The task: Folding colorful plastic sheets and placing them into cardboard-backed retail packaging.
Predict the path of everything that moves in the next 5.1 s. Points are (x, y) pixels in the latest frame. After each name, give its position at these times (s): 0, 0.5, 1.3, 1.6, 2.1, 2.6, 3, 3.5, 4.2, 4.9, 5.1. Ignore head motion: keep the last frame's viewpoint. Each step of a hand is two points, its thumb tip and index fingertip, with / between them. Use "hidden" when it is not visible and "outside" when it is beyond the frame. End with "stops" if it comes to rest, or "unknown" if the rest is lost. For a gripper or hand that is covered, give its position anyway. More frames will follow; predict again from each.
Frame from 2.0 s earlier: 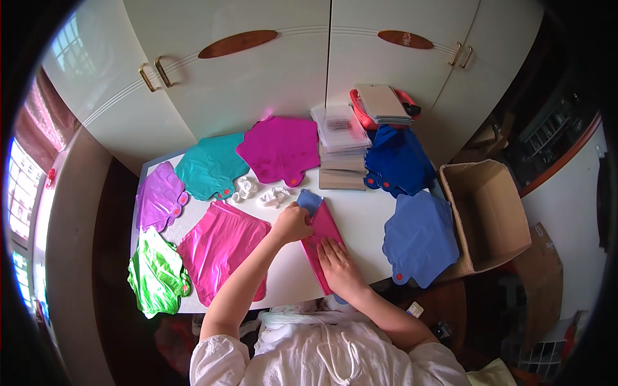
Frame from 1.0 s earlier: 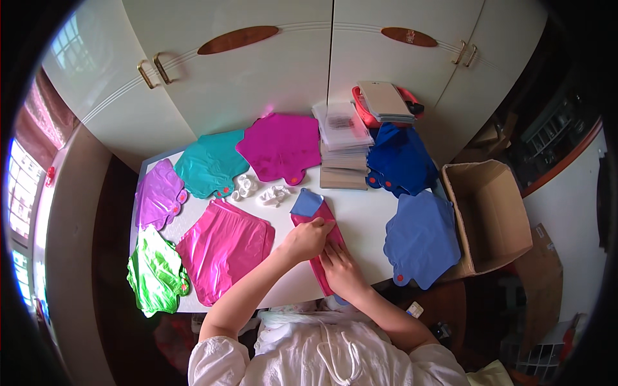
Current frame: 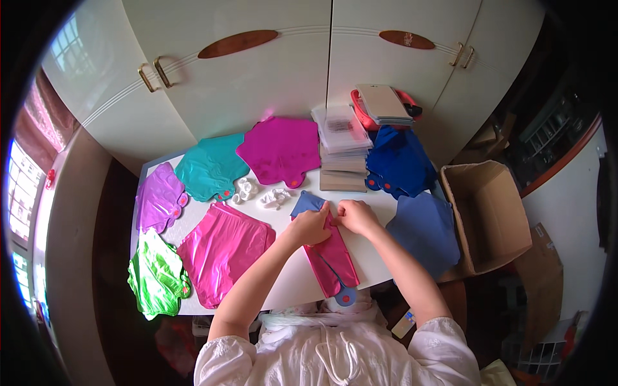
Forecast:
pink and blue folded foil sheets: (325, 246) (327, 248) (325, 247) (322, 242) (320, 242) (319, 240) (313, 233) (316, 234) (318, 241) (315, 236) (314, 236)
left hand: (326, 232)/(324, 202) (325, 232)/(323, 201) (327, 225)/(320, 196) (308, 233)/(287, 198) (313, 252)/(293, 226) (312, 250)/(298, 247) (308, 242)/(294, 241) (308, 243)/(300, 238) (306, 246)/(304, 243) (309, 244)/(297, 245) (309, 243)/(297, 244)
right hand: (334, 221)/(343, 216) (348, 259)/(361, 237) (343, 276)/(337, 262) (335, 271)/(333, 264) (333, 270)/(328, 260) (329, 264)/(324, 255) (323, 255)/(322, 245) (321, 255)/(327, 239) stops

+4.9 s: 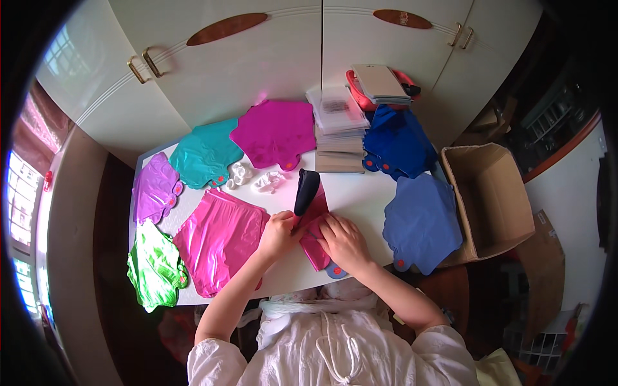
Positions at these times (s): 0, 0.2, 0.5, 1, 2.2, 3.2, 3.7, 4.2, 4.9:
pink and blue folded foil sheets: (312, 220) (311, 220) (315, 228) (328, 243) (330, 250) (329, 279) (316, 256) stops
left hand: (306, 229)/(294, 230) (306, 227)/(293, 229) (304, 232)/(302, 226) (302, 236)/(313, 221) (302, 244)/(311, 227) (307, 292)/(316, 284) (294, 269)/(294, 266) (293, 265)/(288, 268) (292, 263)/(288, 270)
right hand: (320, 240)/(323, 223) (319, 240)/(322, 223) (321, 241)/(322, 225) (342, 229)/(333, 219) (331, 235)/(315, 231) (335, 264)/(319, 259) (334, 255)/(331, 253) (329, 251)/(333, 244) (330, 251)/(332, 247)

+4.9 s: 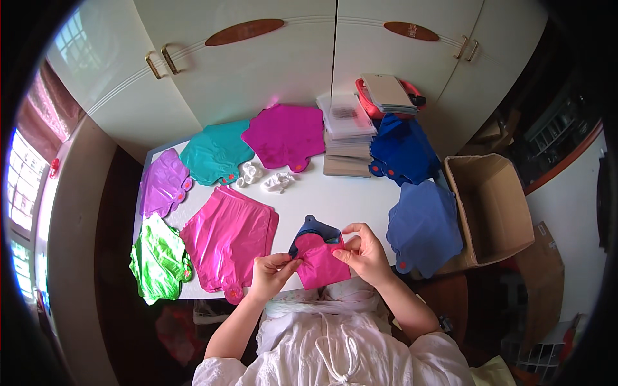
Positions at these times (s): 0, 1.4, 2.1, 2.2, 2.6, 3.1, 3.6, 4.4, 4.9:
pink and blue folded foil sheets: (319, 256) (331, 248) (327, 250) (326, 250) (325, 249) (328, 250) (324, 250) stops
left hand: (298, 260)/(293, 268) (303, 245)/(302, 243) (302, 257)/(301, 256) (301, 258)/(300, 256) (307, 257)/(306, 242) (316, 245)/(313, 228) (282, 179)/(281, 177) (331, 175)/(331, 165) (336, 168)/(333, 167)
right hand: (336, 250)/(338, 246) (338, 221)/(336, 221) (334, 238)/(333, 230) (334, 239)/(333, 231) (336, 241)/(333, 232) (337, 244)/(332, 233) (336, 246)/(332, 233) (334, 245)/(329, 233) (323, 264)/(327, 235)

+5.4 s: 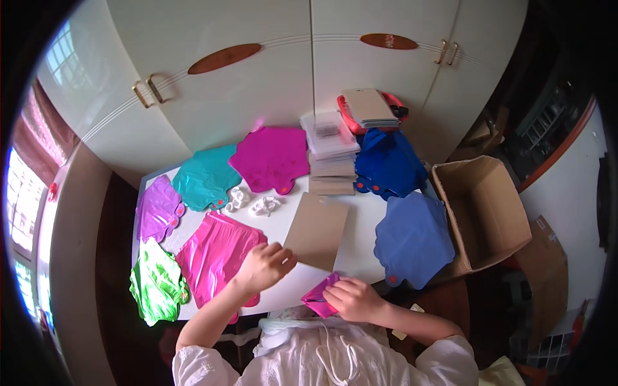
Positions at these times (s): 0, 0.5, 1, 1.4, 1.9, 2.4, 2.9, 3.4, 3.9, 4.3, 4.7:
pink and blue folded foil sheets: (323, 294) (311, 252) (311, 254) (310, 252) (311, 253) (311, 252) (309, 252) (311, 257) stops
cardboard backing card with blue flap: (317, 232) (310, 249) (313, 247) (313, 246) (313, 247) (314, 247) (310, 248) stops
small white ribbon coil: hidden hidden hidden hidden hidden hidden hidden hidden (240, 191) (304, 232) (307, 236)
left hand: (287, 263)/(291, 259) (295, 293)/(292, 276) (310, 300)/(308, 274) (314, 306)/(310, 271) (316, 312)/(317, 275) (317, 311)/(322, 275) (319, 311)/(324, 276) (335, 309)/(331, 276) (329, 297)/(330, 273) (322, 292)/(328, 273) (322, 294)/(327, 274)
right hand: (329, 303)/(328, 288) (306, 248)/(304, 234) (305, 256)/(308, 246) (307, 254)/(307, 227) (307, 262)/(292, 241) (307, 262)/(290, 241) (312, 261)/(295, 224) (306, 207)/(300, 202) (249, 196)/(246, 195) (310, 236)/(305, 230) (311, 242)/(313, 224)

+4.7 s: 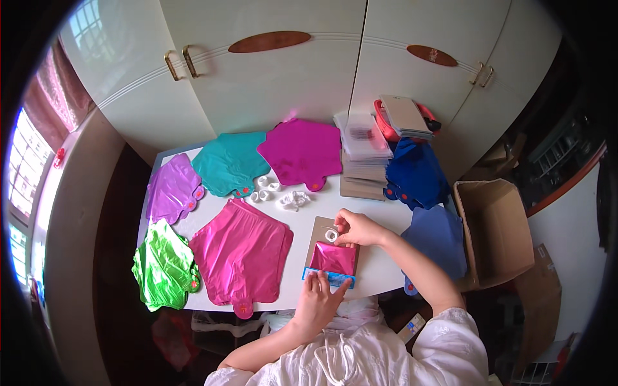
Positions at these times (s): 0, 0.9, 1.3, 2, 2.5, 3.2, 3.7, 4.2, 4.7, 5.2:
clear plastic packaging sleeve: hidden hidden hidden hidden hidden (364, 135) (362, 136) (364, 146) (387, 224) (388, 223)
left hand: (341, 296)/(348, 276) (339, 296)/(350, 277) (339, 296)/(349, 277) (336, 293)/(349, 276) (333, 291)/(345, 278) (334, 290)/(343, 277) (335, 288)/(343, 276) (333, 287)/(344, 276) (326, 282)/(339, 269) (323, 288)/(337, 279)
right hand: (335, 243)/(339, 224) (339, 254)/(331, 252) (332, 252)/(328, 250) (314, 248)/(304, 232) unknown

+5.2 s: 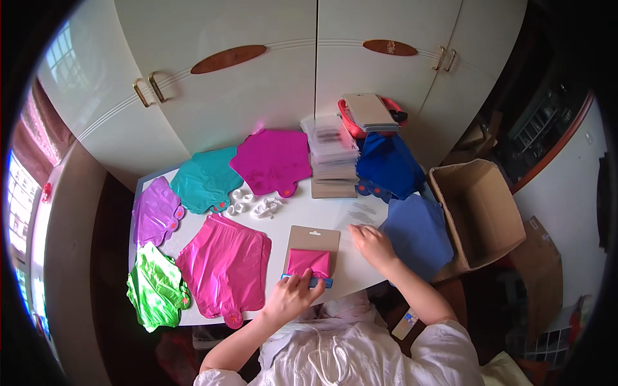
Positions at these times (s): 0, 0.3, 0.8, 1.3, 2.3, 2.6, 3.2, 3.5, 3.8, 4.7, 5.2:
pink and blue folded foil sheets: (309, 263) (315, 267) (318, 276) (318, 275) (319, 256) (313, 246) (317, 241) (311, 242) (311, 243) (308, 242) (306, 243)
cardboard backing card with blue flap: (311, 256) (316, 260) (318, 269) (318, 268) (320, 249) (314, 240) (316, 231) (308, 231) stops
clear plastic packaging sleeve: (362, 218) (354, 221) (335, 223) (336, 226) (321, 233) (313, 231) (314, 221) (306, 221) (306, 222) (304, 222) (301, 223)
left hand: (307, 290)/(319, 279) (311, 295)/(324, 288) (316, 304)/(327, 295) (314, 302)/(327, 296) (316, 284)/(329, 271) (314, 279)/(328, 263) (297, 269)/(288, 255) (289, 264)/(291, 267) (288, 264)/(287, 271) (289, 263)/(286, 267) (290, 264)/(288, 263)
right hand: (357, 236)/(355, 230) (348, 236)/(346, 231) (329, 242)/(328, 238) (326, 244)/(325, 242) (350, 254)/(332, 250) (336, 267)/(327, 265) (342, 261)/(330, 257) (336, 264)/(327, 257) (334, 262)/(328, 255) (328, 262)/(326, 258) (327, 257)/(325, 258)

